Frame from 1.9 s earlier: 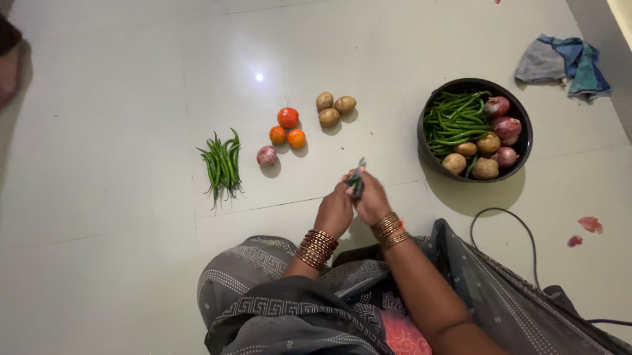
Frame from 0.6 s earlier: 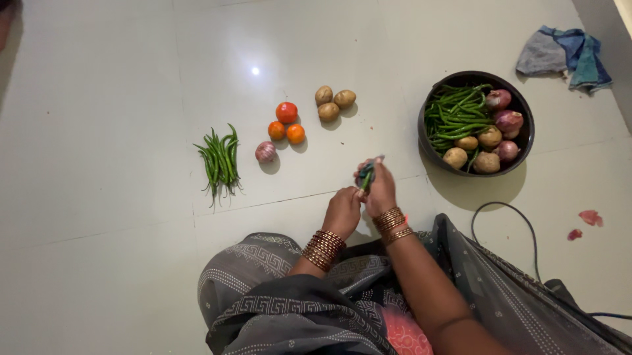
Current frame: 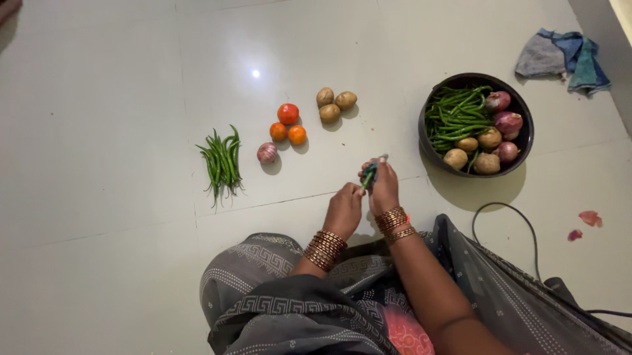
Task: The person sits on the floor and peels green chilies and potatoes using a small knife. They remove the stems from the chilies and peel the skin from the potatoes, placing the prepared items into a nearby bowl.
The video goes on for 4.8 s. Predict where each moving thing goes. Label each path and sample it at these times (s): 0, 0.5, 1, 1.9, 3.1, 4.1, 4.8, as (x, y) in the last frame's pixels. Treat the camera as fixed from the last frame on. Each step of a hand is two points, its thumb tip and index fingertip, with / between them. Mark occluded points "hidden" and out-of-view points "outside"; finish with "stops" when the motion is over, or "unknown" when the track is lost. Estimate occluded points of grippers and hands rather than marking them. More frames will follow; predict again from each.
single green chili: (369, 177) (366, 174) (357, 169) (366, 175) (359, 172) (371, 179) (373, 178)
small blue-grey cloth: (370, 170) (362, 174) (352, 173) (361, 174) (356, 177) (371, 171) (373, 169)
left hand: (359, 191)/(360, 198) (358, 184)/(359, 194) (349, 183)/(346, 184) (360, 189)/(357, 190) (352, 184)/(350, 180) (362, 190)/(362, 204) (362, 191)/(362, 201)
right hand: (384, 159)/(370, 163) (376, 163)/(362, 168) (359, 167)/(344, 173) (373, 164)/(361, 170) (365, 169)/(350, 175) (384, 158)/(371, 165) (386, 156)/(373, 162)

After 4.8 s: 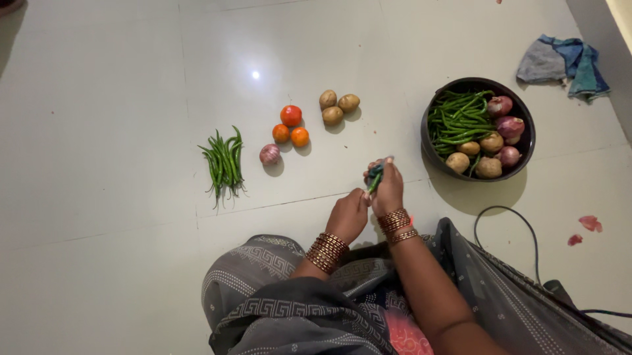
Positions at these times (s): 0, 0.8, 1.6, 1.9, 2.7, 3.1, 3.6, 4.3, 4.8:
single green chili: (376, 180) (376, 179) (369, 181) (361, 169) (361, 168) (370, 182) (372, 181) (366, 177) (359, 167)
small blue-grey cloth: (375, 172) (379, 170) (373, 172) (355, 175) (356, 176) (372, 175) (370, 174) (362, 175) (351, 174)
left hand: (365, 194)/(364, 203) (364, 195)/(363, 199) (363, 195)/(360, 195) (354, 190)/(355, 192) (354, 188)/(351, 188) (364, 195)/(359, 195) (361, 192)/(361, 198) (357, 188)/(356, 193) (348, 184)/(348, 190)
right hand: (389, 159)/(375, 165) (394, 157)/(379, 162) (387, 159)/(373, 164) (365, 166)/(352, 173) (366, 164)/(352, 174) (386, 160)/(373, 168) (385, 160)/(372, 167) (376, 161)/(362, 169) (362, 166)/(347, 175)

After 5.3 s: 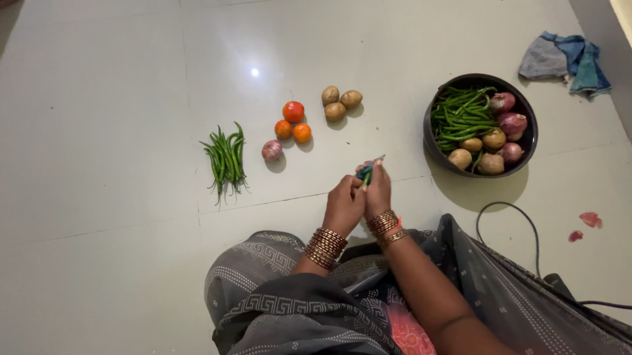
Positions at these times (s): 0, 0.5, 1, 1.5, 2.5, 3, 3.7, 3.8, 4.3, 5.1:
single green chili: (368, 175) (375, 174) (358, 163) (373, 175) (356, 170) (365, 169) (377, 170) (384, 180) (374, 167) (382, 172)
small blue-grey cloth: (364, 172) (371, 169) (348, 171) (370, 169) (355, 164) (360, 181) (371, 184) (379, 182) (365, 184) (370, 184)
left hand: (364, 189)/(361, 190) (368, 188)/(366, 187) (348, 182)/(345, 185) (368, 191)/(366, 191) (343, 182)/(348, 190) (358, 191)/(356, 203) (366, 190)/(368, 206) (374, 196)/(376, 212) (364, 193)/(365, 205) (369, 192)/(368, 200)
right hand: (379, 160)/(361, 170) (386, 156)/(372, 162) (358, 166)/(342, 174) (387, 154)/(372, 161) (371, 152)/(353, 161) (374, 168)/(357, 180) (380, 173)/(363, 183) (392, 167)/(375, 177) (375, 174)/(359, 185) (381, 174)/(364, 184)

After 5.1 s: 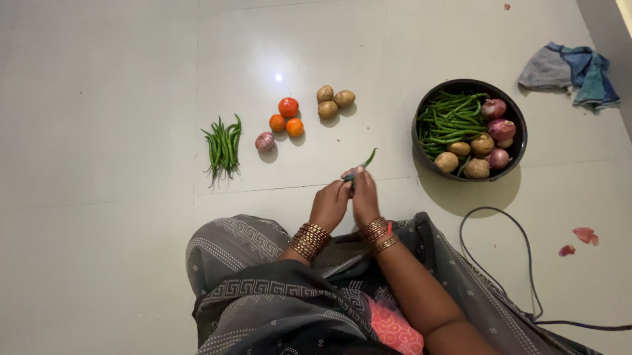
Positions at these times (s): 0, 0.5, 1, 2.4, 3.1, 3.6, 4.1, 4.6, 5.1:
single green chili: (362, 167) (361, 167) (370, 179) (369, 176) (371, 178) (369, 169) (361, 167) (369, 179) (370, 181)
small blue-grey cloth: (351, 177) (351, 178) (368, 173) (367, 174) (371, 172) (358, 177) (348, 179) (368, 175) (369, 175)
left hand: (347, 185)/(348, 193) (349, 187)/(346, 191) (360, 195)/(357, 196) (356, 190)/(356, 196) (362, 195)/(359, 199) (354, 188)/(355, 198) (349, 187)/(347, 200) (361, 197)/(355, 203) (362, 197)/(362, 203)
right hand: (361, 168)/(346, 178) (361, 168)/(347, 177) (384, 161)/(369, 167) (383, 162)/(367, 168) (387, 161)/(371, 166) (371, 166)/(355, 174) (361, 170)/(345, 179) (383, 164)/(369, 170) (383, 165)/(371, 171)

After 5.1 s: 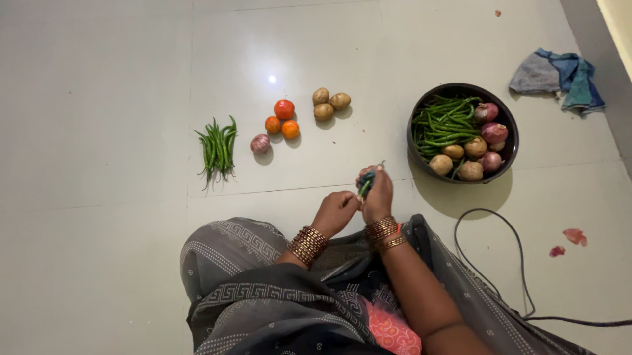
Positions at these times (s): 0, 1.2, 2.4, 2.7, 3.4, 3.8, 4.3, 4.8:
single green chili: (367, 183) (359, 175) (364, 188) (356, 177) (356, 177) (372, 185) (363, 172) (360, 170)
small blue-grey cloth: (366, 177) (350, 184) (369, 178) (350, 184) (350, 183) (378, 177) (354, 180) (347, 181)
left hand: (360, 199)/(360, 206) (348, 196)/(348, 200) (357, 201)/(354, 202) (347, 190)/(347, 198) (347, 187)/(349, 193) (357, 197)/(355, 200) (349, 190)/(349, 198) (344, 190)/(344, 203)
right hand: (380, 168)/(368, 173) (361, 173)/(346, 179) (383, 166)/(370, 172) (363, 175)/(348, 180) (363, 174)/(346, 179) (391, 165)/(378, 171) (368, 171)/(350, 178) (358, 174)/(342, 183)

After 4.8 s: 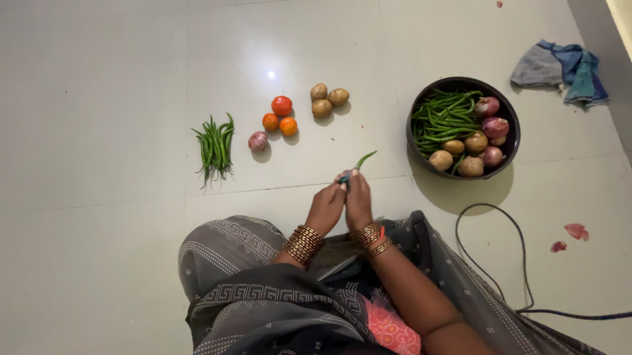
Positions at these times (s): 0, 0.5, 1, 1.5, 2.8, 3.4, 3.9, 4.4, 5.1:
single green chili: (358, 167) (370, 172) (363, 166) (359, 163) (363, 177) (370, 179) (365, 175) (315, 157) (206, 146)
small blue-grey cloth: (346, 178) (369, 172) (349, 177) (342, 177) (363, 176) (372, 174) (359, 179) (372, 174) (354, 182)
left hand: (343, 187)/(343, 200) (351, 189)/(352, 202) (347, 188)/(344, 204) (343, 186)/(344, 199) (354, 192)/(351, 198) (360, 195)/(356, 199) (354, 189)/(354, 195) (302, 175)/(300, 181) (201, 145)/(199, 152)
right hand: (356, 171)/(340, 180) (385, 160)/(368, 164) (360, 168)/(345, 179) (353, 172)/(339, 179) (379, 165)/(363, 170) (386, 160)/(372, 167) (373, 166)/(358, 174) (385, 164)/(373, 170) (356, 177)/(358, 183)

